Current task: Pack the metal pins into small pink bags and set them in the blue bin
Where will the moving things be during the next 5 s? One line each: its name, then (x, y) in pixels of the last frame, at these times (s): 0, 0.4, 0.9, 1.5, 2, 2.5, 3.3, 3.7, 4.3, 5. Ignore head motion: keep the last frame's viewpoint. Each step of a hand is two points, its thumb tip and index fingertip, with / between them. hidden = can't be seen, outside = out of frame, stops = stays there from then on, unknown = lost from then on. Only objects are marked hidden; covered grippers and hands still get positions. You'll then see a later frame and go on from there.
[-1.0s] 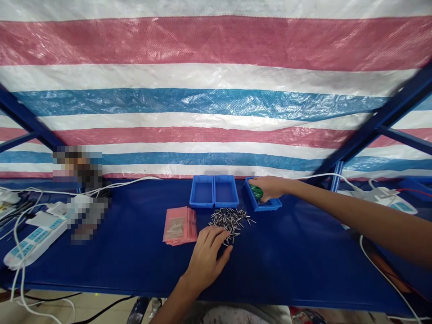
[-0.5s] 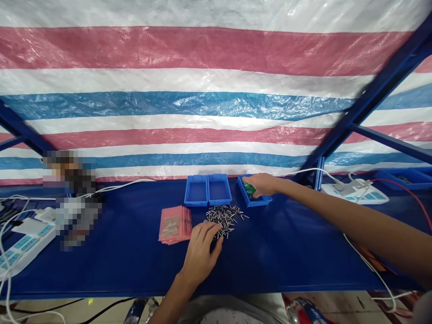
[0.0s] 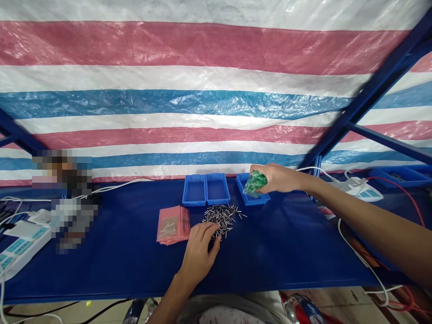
bunch of green plastic bags: (254, 184) (247, 227) (244, 221) (240, 221) (241, 226) (240, 231) (241, 235) (237, 240) stops
blue plastic bin: (253, 192) (253, 192) (253, 192) (253, 192) (253, 192) (253, 192) (253, 192) (252, 188) (236, 182) (237, 187)
left hand: (217, 237)/(221, 226) (231, 249)/(228, 228) (241, 258)/(244, 241) (240, 252)/(238, 229) (248, 260)/(241, 230) (248, 262)/(239, 228) (244, 263)/(235, 227) (244, 264)/(234, 226) (245, 266)/(234, 228) (247, 270)/(234, 228)
right hand: (258, 193)/(253, 182) (253, 239)/(243, 222) (242, 234)/(240, 211) (245, 221)/(252, 207) (244, 231)/(249, 209) (240, 237)/(248, 213) (240, 238)/(245, 214) (252, 205)/(243, 195) (241, 195)/(228, 186) (242, 203)/(229, 191)

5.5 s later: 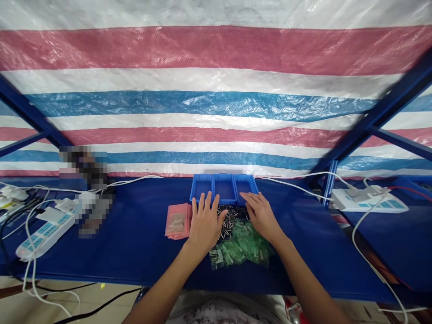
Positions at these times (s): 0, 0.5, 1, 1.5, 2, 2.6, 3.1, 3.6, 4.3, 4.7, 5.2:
small pink bag: (176, 221) (176, 221) (178, 220) (179, 219) (195, 220) (215, 227) (218, 232) (218, 227) (220, 219) (218, 209) (222, 208)
left hand: (226, 211)/(219, 196) (212, 211)/(207, 195) (194, 233)/(186, 206) (184, 235)/(187, 218) (181, 212)/(192, 219) (213, 228)/(219, 224) (212, 227)/(213, 236) (205, 225)/(201, 211) (207, 223)/(216, 212) (213, 210)/(215, 214) (211, 212)/(215, 221)
right hand: (248, 204)/(239, 194) (256, 212)/(248, 199) (266, 229)/(261, 216) (268, 230)/(263, 217) (212, 233)/(209, 230) (222, 224)/(219, 216) (226, 227)/(221, 226) (225, 220)/(227, 214) (231, 210)/(223, 211) (226, 208)/(224, 212) (230, 201)/(228, 203)

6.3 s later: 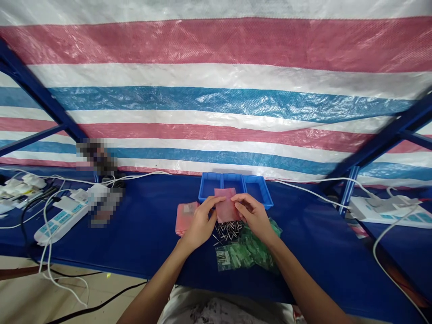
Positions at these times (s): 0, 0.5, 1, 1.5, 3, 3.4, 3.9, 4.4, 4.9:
small pink bag: (227, 205) (229, 194) (226, 198) (230, 194) (227, 203) (231, 197) (230, 198) (227, 197) (229, 208)
left hand: (216, 210)/(227, 197) (219, 197)/(227, 190) (221, 196)/(216, 205) (219, 196)/(222, 207) (220, 198)/(218, 206) (218, 195)/(220, 209) (219, 199)/(224, 194) (222, 200)/(221, 200) (220, 197)/(220, 188)
right hand: (235, 202)/(233, 201) (238, 196)/(234, 191) (235, 196)/(236, 197) (240, 196)/(237, 196) (237, 197)/(239, 195) (241, 196)/(238, 197) (239, 196)/(241, 191) (236, 199)/(233, 199) (236, 200)/(233, 203)

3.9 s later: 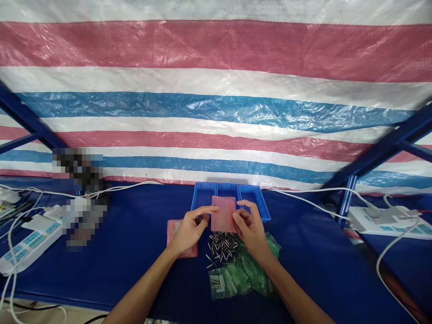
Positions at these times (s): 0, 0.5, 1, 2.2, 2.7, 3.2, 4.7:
small pink bag: (224, 214) (221, 213) (223, 226) (223, 215) (215, 221) (212, 217) (204, 204)
left hand: (212, 216)/(218, 210) (216, 218)/(215, 216) (213, 214)/(213, 202) (212, 218)/(218, 210) (210, 210)/(203, 219) (206, 205)/(206, 217) (203, 205)/(204, 209)
right hand: (234, 213)/(236, 206) (230, 217)/(227, 215) (230, 217)/(228, 220) (232, 217)/(228, 211) (225, 223)/(227, 231) (227, 228)/(216, 230) (233, 215)/(225, 213)

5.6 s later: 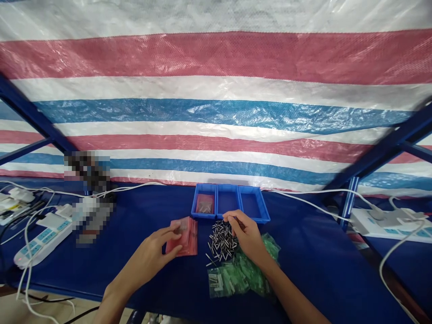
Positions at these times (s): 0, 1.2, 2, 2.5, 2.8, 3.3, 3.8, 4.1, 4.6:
small pink bag: (179, 234) (214, 238) (223, 214) (220, 220) (223, 217) (223, 208) stops
left hand: (180, 247)/(183, 235) (203, 215)/(208, 216) (219, 215)/(217, 220) (217, 217)/(215, 222) (214, 215)/(217, 222) (215, 217)/(222, 213) (215, 218)/(223, 212) (214, 215)/(222, 209) (216, 218)/(221, 209)
right hand: (229, 217)/(222, 218) (217, 229)/(227, 237) (237, 212)/(230, 214) (230, 211)/(237, 213) (234, 209)/(233, 209) (236, 211)/(234, 210) (236, 211)/(240, 208) (234, 212)/(240, 204) (235, 213)/(228, 208)

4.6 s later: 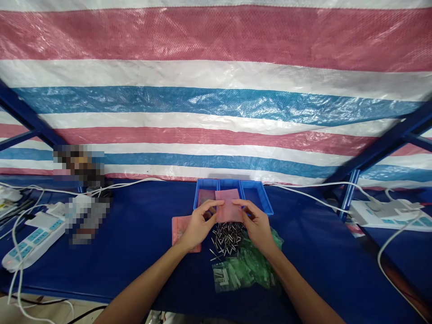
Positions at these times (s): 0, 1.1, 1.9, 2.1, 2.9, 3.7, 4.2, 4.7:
small pink bag: (229, 205) (231, 215) (228, 204) (228, 205) (227, 218) (231, 204) (231, 203) (227, 210)
left hand: (221, 212)/(224, 204) (216, 205)/(214, 225) (217, 213)/(224, 205) (222, 213)/(224, 206) (217, 206)/(215, 216) (208, 201)/(220, 206) (212, 204)/(220, 203) (221, 218)/(221, 198)
right hand: (239, 208)/(233, 202) (240, 204)/(235, 207) (239, 206)/(242, 194) (240, 207)/(236, 203) (237, 210)/(233, 210) (238, 208)/(239, 210) (240, 207)/(244, 199) (236, 209)/(236, 195)

